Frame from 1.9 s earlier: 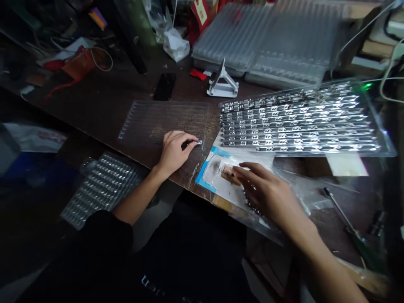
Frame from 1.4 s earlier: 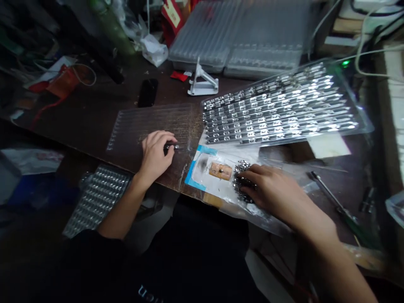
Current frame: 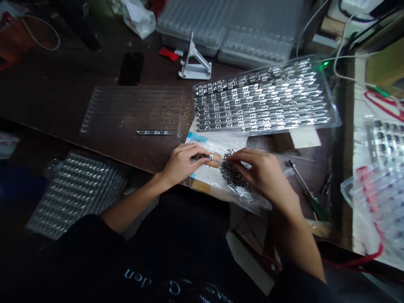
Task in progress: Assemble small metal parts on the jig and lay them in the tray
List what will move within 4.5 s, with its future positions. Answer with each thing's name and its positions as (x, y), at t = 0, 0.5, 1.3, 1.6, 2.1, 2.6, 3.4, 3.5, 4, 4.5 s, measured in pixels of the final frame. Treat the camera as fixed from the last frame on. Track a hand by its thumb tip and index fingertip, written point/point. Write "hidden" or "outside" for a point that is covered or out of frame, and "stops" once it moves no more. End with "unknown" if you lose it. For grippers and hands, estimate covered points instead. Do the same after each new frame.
pointed shiny metal strip: (207, 157) (207, 158) (214, 160) (215, 158) (216, 159) (189, 149) (171, 132) (171, 133) (166, 133) (166, 133)
left hand: (209, 158)/(209, 155) (209, 159)/(209, 158) (220, 161)/(218, 159) (218, 159)/(216, 159) (217, 159)/(214, 160) (192, 151)/(189, 139) (171, 131)/(172, 131) (170, 132)/(171, 131) (220, 132)/(223, 131) (243, 132)/(245, 132)
right hand: (234, 161)/(225, 162) (222, 159)/(216, 158) (235, 171)/(231, 164) (237, 169)/(233, 174) (240, 159)/(232, 159) (218, 161)/(208, 160) (218, 163)/(207, 161) (218, 162)/(206, 161) (239, 171)/(235, 175) unknown

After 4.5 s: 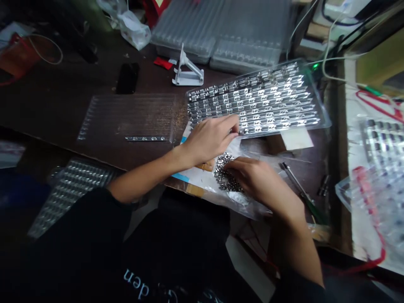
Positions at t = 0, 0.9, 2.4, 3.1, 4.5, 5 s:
pointed shiny metal strip: (236, 132) (200, 163) (209, 162) (196, 156) hidden (151, 139)
left hand: (232, 135)/(234, 135) (200, 162)/(200, 162) (211, 163)/(208, 163) (199, 158)/(195, 155) (171, 134)/(178, 132) (252, 127)/(252, 127)

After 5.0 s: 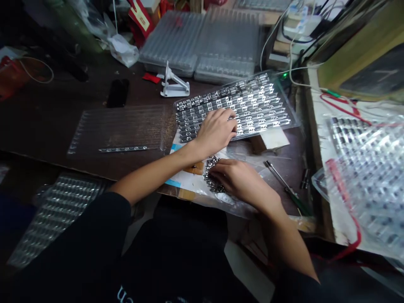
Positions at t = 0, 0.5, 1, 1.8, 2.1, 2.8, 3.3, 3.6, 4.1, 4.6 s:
pointed shiny metal strip: (235, 132) (190, 163) (190, 166) (195, 166) (197, 166) (188, 160) (158, 151) (151, 147) (149, 147) (148, 147)
pointed shiny metal strip: hidden hidden (241, 132) (241, 132) (241, 132) (241, 132) hidden hidden hidden (249, 128)
left hand: (235, 130)/(235, 131) (190, 162)/(191, 162) (191, 167)/(192, 166) (198, 167)/(198, 166) (199, 166)/(199, 166) (190, 161)/(190, 161) (158, 151)/(161, 148) (152, 144)/(154, 144) (170, 142)/(175, 141) (249, 129)/(249, 130)

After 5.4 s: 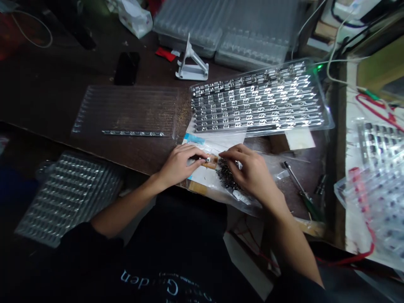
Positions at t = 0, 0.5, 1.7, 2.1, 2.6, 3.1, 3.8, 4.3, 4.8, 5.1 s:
pointed shiny metal strip: (205, 159) (203, 159) (214, 160) (213, 159) (208, 155) (182, 151) (175, 148) (162, 134) (158, 134) (157, 134)
left hand: (206, 159)/(206, 158) (204, 159)/(206, 159) (216, 162)/(216, 160) (214, 160)/(213, 160) (209, 156)/(209, 156) (182, 152)/(181, 149) (175, 150)/(173, 145) (161, 135)/(164, 133) (157, 133)/(160, 133) (166, 128)/(171, 126)
right hand: (228, 159)/(217, 156) (218, 159)/(213, 160) (230, 170)/(225, 171) (229, 171)/(225, 171) (220, 173)/(220, 173) (217, 165)/(211, 165) (217, 156)/(211, 157) (218, 155)/(207, 152) (211, 164)/(199, 162) (216, 165)/(206, 161)

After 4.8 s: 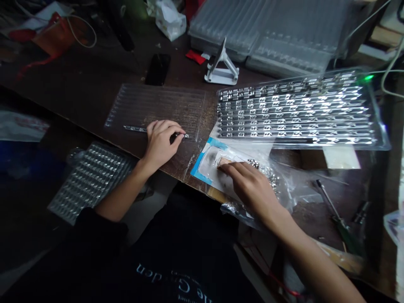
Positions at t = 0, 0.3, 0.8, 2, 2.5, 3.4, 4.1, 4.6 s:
pointed shiny metal strip: hidden hidden (341, 140) (227, 166) (227, 168) (236, 169) (237, 167) (208, 155)
left hand: (182, 135)/(184, 135) (193, 131)/(198, 129) (326, 138)/(327, 139) (228, 165)/(228, 164) (228, 166)/(227, 166) (238, 170)/(236, 168) (239, 170)/(235, 170) (212, 157)/(210, 149)
right hand: (236, 174)/(222, 169) (242, 175)/(230, 170) (256, 186)/(250, 188) (247, 177)/(246, 179) (244, 169)/(235, 166) (247, 173)/(246, 174) (256, 167)/(249, 166) (237, 172)/(226, 170)

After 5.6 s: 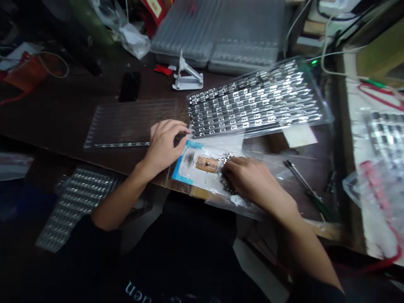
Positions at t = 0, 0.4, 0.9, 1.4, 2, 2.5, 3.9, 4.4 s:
pointed shiny metal strip: hidden (284, 120) (282, 118) (201, 164) (189, 158) (202, 162) (164, 144) (160, 139)
left hand: (184, 137)/(188, 135) (275, 121)/(278, 121) (273, 121)/(276, 123) (205, 163)/(202, 162) (196, 158)/(194, 159) (207, 164)/(204, 163) (167, 145)/(170, 143) (162, 140)/(165, 140)
right hand: (230, 171)/(227, 173) (227, 173)/(222, 174) (226, 170)/(217, 169) (223, 164)/(214, 163) (210, 165)/(205, 166) (220, 165)/(220, 165) (212, 166)/(203, 166) (213, 167)/(201, 162)

